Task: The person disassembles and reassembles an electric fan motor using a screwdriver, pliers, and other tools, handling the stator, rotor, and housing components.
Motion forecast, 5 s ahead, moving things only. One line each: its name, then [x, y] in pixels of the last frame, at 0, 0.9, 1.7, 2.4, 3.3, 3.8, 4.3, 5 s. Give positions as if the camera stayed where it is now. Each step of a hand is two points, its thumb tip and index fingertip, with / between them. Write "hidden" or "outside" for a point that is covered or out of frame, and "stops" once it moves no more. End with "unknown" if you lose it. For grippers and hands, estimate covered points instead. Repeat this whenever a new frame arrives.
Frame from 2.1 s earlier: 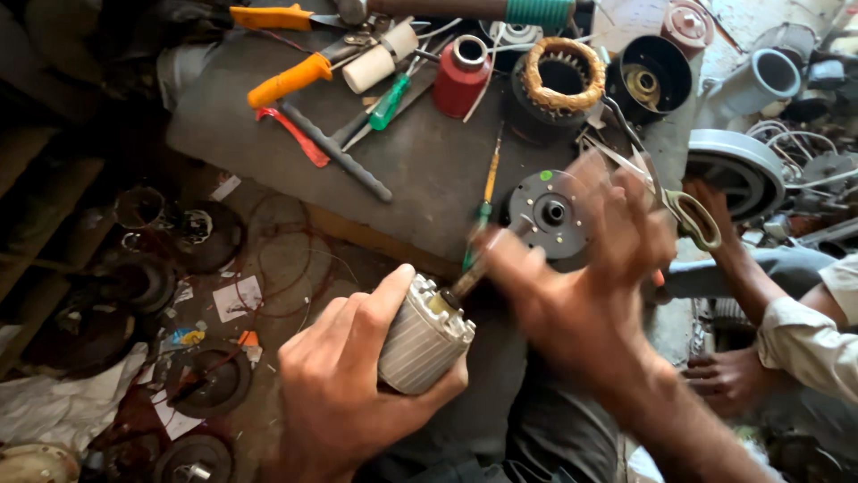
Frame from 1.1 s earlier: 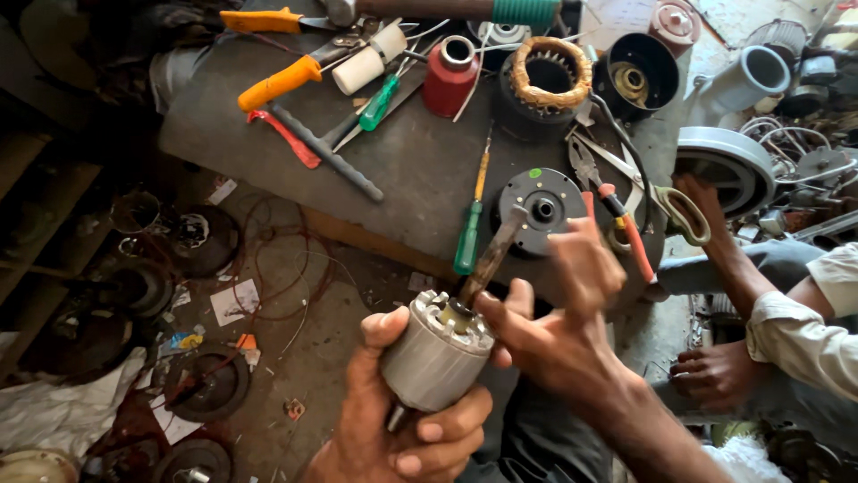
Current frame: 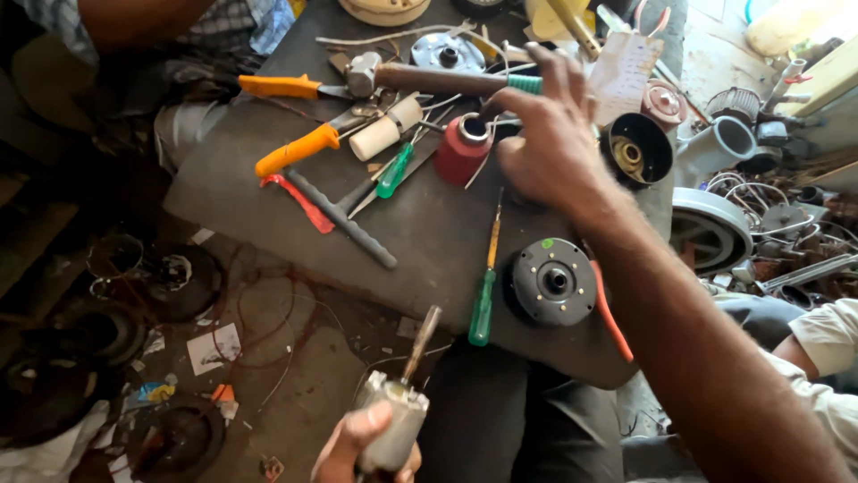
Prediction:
silver motor rotor with shaft: [393, 413] [412, 307] [463, 376] [441, 383] [451, 379] [452, 390] [431, 393] [376, 365]
left hand: [375, 405]/[415, 423] [423, 306]/[435, 315] [472, 377]/[477, 379] [455, 403]/[468, 357] [502, 394]/[422, 328] [454, 403]/[473, 384] [400, 378]/[473, 379] [404, 332]/[393, 309]
right hand: [506, 148]/[484, 112] [527, 234]/[486, 208] [573, 359]/[516, 321] [571, 375]/[472, 329] [640, 350]/[465, 335] [555, 436]/[538, 326] [610, 441]/[614, 361] [683, 413]/[714, 385]

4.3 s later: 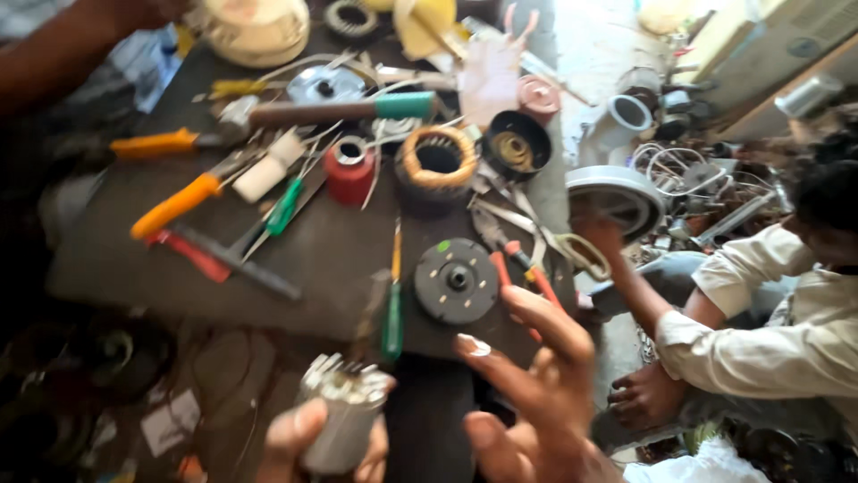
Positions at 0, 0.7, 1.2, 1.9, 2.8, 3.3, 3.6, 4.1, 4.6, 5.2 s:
silver motor rotor with shaft: [341, 409] [312, 396] [381, 280] [376, 239] [405, 444] [532, 463] [522, 462] [362, 429] [320, 410] [309, 428]
black motor end cover with green sticker: [456, 279] [456, 279] [456, 279] [456, 279] [587, 330] [624, 381] [607, 379] [527, 330] [447, 280] [444, 274]
left hand: [302, 402]/[386, 386] [332, 358]/[324, 338] [410, 295]/[363, 248] [398, 271]/[373, 208] [440, 470]/[408, 404] outside/[520, 409] outside/[510, 406] [366, 426]/[375, 397] [302, 416]/[333, 393] [317, 423]/[305, 398]
right hand: [477, 409]/[477, 335] [606, 369]/[625, 337] [637, 401]/[649, 374] [564, 390]/[598, 343] [666, 342]/[562, 279] [719, 414]/[614, 336] [695, 409]/[607, 346] [536, 369]/[566, 267] [430, 324]/[479, 219] [354, 204]/[345, 150]

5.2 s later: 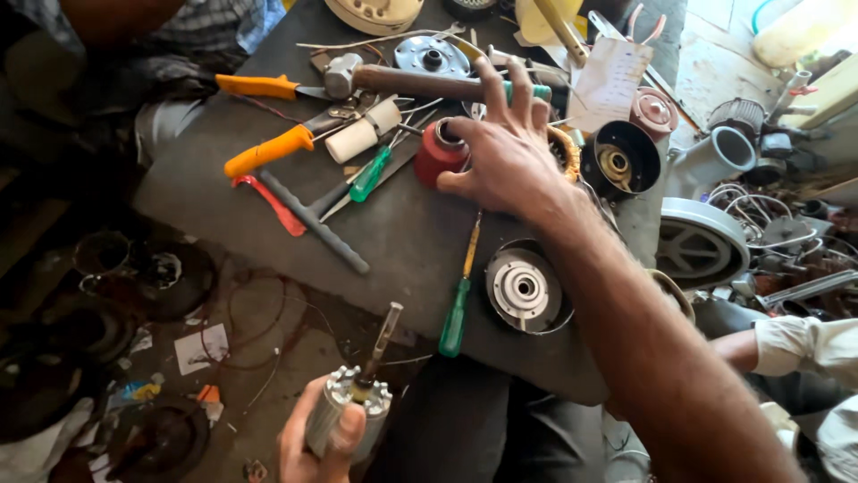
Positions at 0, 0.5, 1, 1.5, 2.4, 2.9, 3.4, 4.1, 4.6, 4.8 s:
silver motor rotor with shaft: [350, 409] [358, 405] [358, 405] [360, 410] [365, 415] [359, 416] [392, 285] [512, 260] [519, 264] [516, 272]
black motor end cover with green sticker: [528, 287] [528, 287] [528, 287] [528, 287] [528, 287] [528, 287] [509, 297] [522, 292] stops
left hand: [361, 408]/[349, 376] [369, 408]/[357, 374] [367, 405]/[360, 376] [365, 410]/[361, 386] [373, 413]/[370, 393] [363, 414]/[365, 395] [391, 294]/[410, 265] [532, 264]/[513, 237] [543, 270]/[517, 238] [541, 279]/[514, 245]
right hand: [445, 191]/[449, 132] [471, 175]/[468, 124] [474, 158]/[467, 117] [568, 213]/[551, 197] [554, 311]/[528, 283] [515, 363]/[571, 253] [471, 344]/[579, 256] [481, 336]/[539, 288] [488, 350]/[519, 293] [501, 348]/[529, 291]

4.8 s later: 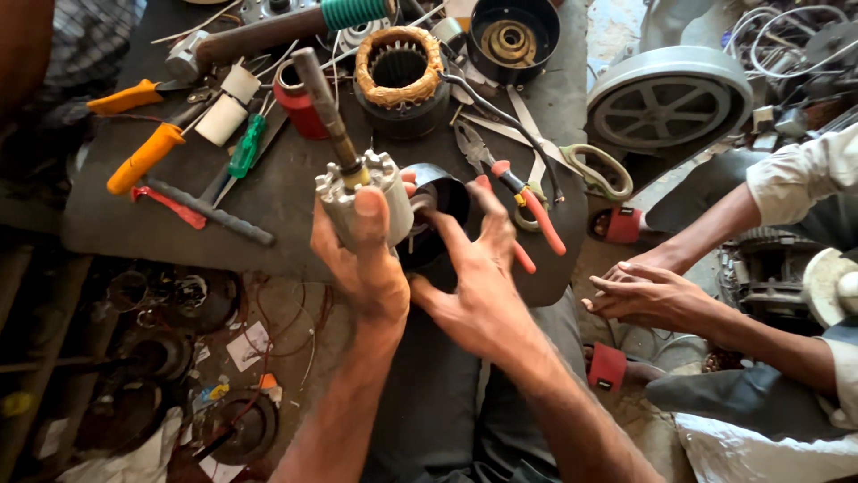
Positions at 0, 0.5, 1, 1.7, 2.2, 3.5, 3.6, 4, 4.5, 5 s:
silver motor rotor with shaft: [365, 199] [305, 236] [308, 225] [324, 219] [319, 222] [334, 204] [337, 210] [338, 218] [354, 226] [375, 226]
left hand: [367, 198]/[374, 170] [270, 243]/[331, 208] [278, 229]/[324, 193] [306, 222]/[337, 188] [298, 223]/[329, 190] [312, 201]/[340, 177] [313, 207]/[343, 180] [314, 221]/[342, 189] [353, 233]/[350, 192] [385, 239]/[373, 191]
right hand: [417, 277]/[425, 211] [393, 97]/[352, 45] [337, 87]/[297, 64] [337, 44]/[302, 26] [330, 80]/[287, 72] [470, 209]/[448, 192] [453, 239]/[431, 218] [432, 254]/[406, 222] [434, 278]/[416, 220] [451, 260]/[458, 207]

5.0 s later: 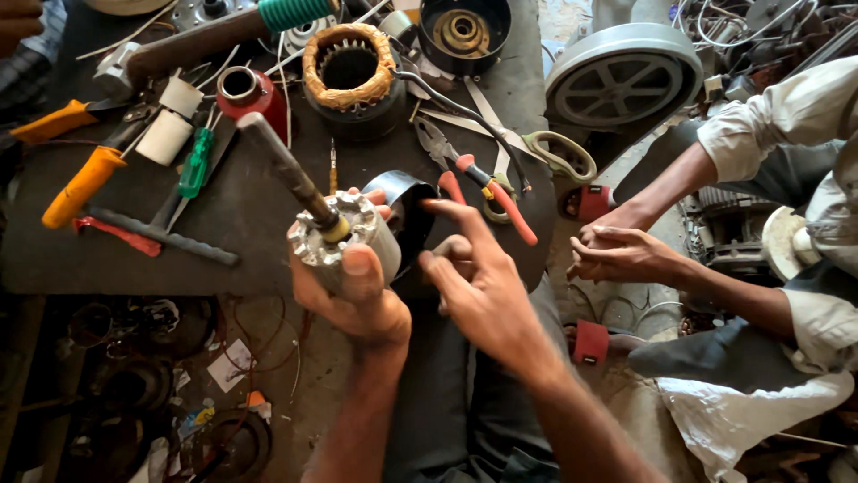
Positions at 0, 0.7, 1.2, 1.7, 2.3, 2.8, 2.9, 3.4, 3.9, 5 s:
silver motor rotor with shaft: [346, 240] [302, 267] [332, 419] [351, 407] [386, 349] [388, 353] [384, 357] [391, 387] [396, 409] hidden
black motor end cover with green sticker: [398, 221] [418, 240] [455, 300] [448, 359] [429, 290] outside [374, 477] [428, 480] [456, 473] outside
left hand: [357, 254]/[340, 203] [296, 268]/[304, 225] [383, 433]/[321, 360] [409, 452]/[385, 389] [455, 380]/[365, 290] [466, 405]/[390, 287] [464, 407]/[390, 289] [466, 437]/[395, 322] [452, 480]/[429, 352] [447, 433]/[438, 342]
right hand: [428, 265]/[431, 210] [391, 305]/[500, 170] [444, 354]/[588, 257] [489, 400]/[451, 349] [567, 406]/[337, 402] unknown

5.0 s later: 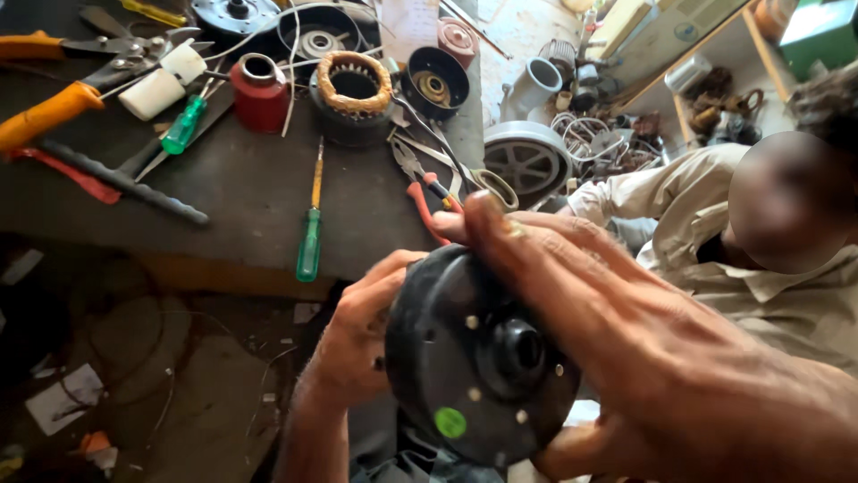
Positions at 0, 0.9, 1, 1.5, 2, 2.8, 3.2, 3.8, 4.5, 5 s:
silver motor rotor with shaft: hidden hidden hidden hidden [409, 315] [444, 342] [461, 393] [506, 421] [515, 411] [484, 409]
black motor end cover with green sticker: [483, 356] [485, 357] [486, 357] [502, 333] [494, 328] [545, 287] [560, 310] [559, 318] [540, 318] [531, 332]
left hand: [450, 345]/[449, 270] [444, 314]/[434, 271] [450, 323]/[442, 277] [458, 331]/[446, 270] [455, 323]/[437, 268] [473, 377]/[461, 319] [496, 428]/[486, 415] [534, 383]/[537, 435] [533, 370]/[549, 397] [498, 414]/[505, 429]
right hand: [551, 456]/[502, 182] [497, 468]/[492, 221] [525, 461]/[474, 225] [498, 459]/[538, 167] [470, 426]/[560, 168] [577, 355]/[580, 172] [623, 303]/[533, 258] [632, 305]/[534, 258] [603, 308]/[503, 254] [585, 326]/[501, 251]

